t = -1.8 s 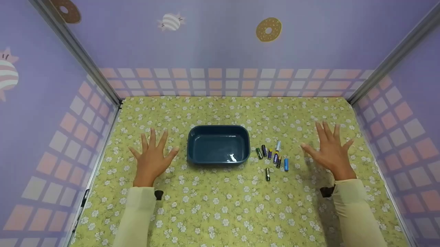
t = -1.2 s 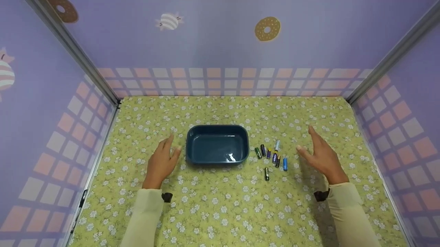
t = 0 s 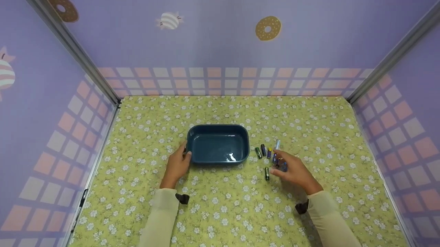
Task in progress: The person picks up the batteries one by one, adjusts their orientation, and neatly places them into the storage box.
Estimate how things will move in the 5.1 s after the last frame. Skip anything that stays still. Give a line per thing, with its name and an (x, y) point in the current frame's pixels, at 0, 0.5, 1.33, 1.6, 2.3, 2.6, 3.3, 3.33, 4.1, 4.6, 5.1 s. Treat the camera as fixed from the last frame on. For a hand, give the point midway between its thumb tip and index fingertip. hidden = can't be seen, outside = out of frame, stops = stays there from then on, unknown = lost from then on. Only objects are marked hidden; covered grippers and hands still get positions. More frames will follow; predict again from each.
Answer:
dark green and silver battery: (267, 174) (267, 174) (267, 174) (267, 173) (267, 173) (267, 172) (266, 166) (266, 165) (260, 153) (249, 144) (238, 137)
right hand: (269, 157) (264, 166) (261, 171) (261, 172) (261, 172) (261, 171) (261, 165) (261, 164) (254, 151) (244, 142) (232, 135)

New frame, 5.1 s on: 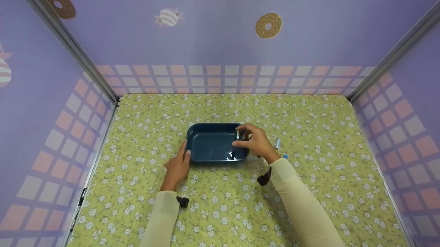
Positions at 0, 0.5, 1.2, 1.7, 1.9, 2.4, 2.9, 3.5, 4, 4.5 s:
dark green and silver battery: (238, 135) (227, 129) (208, 128) (200, 128) (198, 129) (195, 138) (196, 139) (195, 142) stops
right hand: (232, 134) (221, 129) (203, 127) (194, 126) (192, 128) (189, 136) (190, 138) (190, 142) stops

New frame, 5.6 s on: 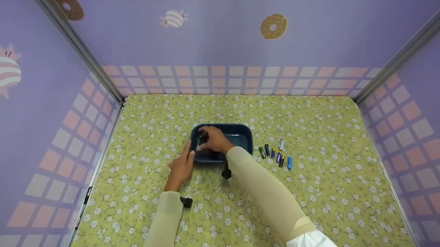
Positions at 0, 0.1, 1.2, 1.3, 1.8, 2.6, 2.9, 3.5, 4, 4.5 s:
right hand: (195, 137) (196, 135) (243, 114) (249, 113) (280, 117) (298, 134) (297, 140) (291, 150) (288, 154) (287, 158)

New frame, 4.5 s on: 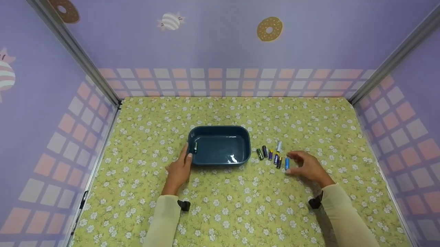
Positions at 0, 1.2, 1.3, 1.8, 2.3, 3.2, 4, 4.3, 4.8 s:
bright blue battery: (287, 164) (287, 164) (287, 164) (287, 163) (288, 162) (285, 159) (270, 152) (265, 148) (252, 139)
right hand: (284, 160) (281, 161) (281, 161) (281, 161) (282, 160) (280, 157) (265, 148) (259, 145) (248, 136)

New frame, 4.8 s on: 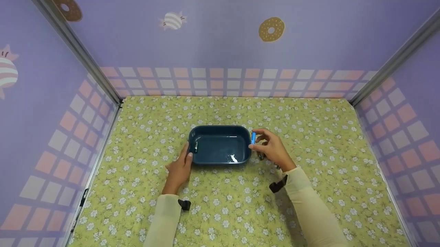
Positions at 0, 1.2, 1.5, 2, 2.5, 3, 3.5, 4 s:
bright blue battery: (253, 139) (224, 126) (218, 127) (208, 133) (201, 136) (199, 142) (200, 144) (200, 145)
right hand: (249, 135) (220, 124) (213, 126) (204, 131) (197, 134) (194, 140) (195, 142) (196, 144)

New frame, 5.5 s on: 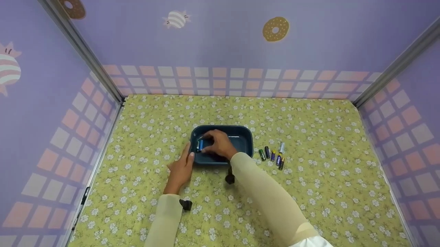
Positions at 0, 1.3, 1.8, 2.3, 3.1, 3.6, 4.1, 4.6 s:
right hand: (200, 141) (243, 115) (271, 112) (283, 122) (283, 146) (279, 155) (278, 158) (277, 161)

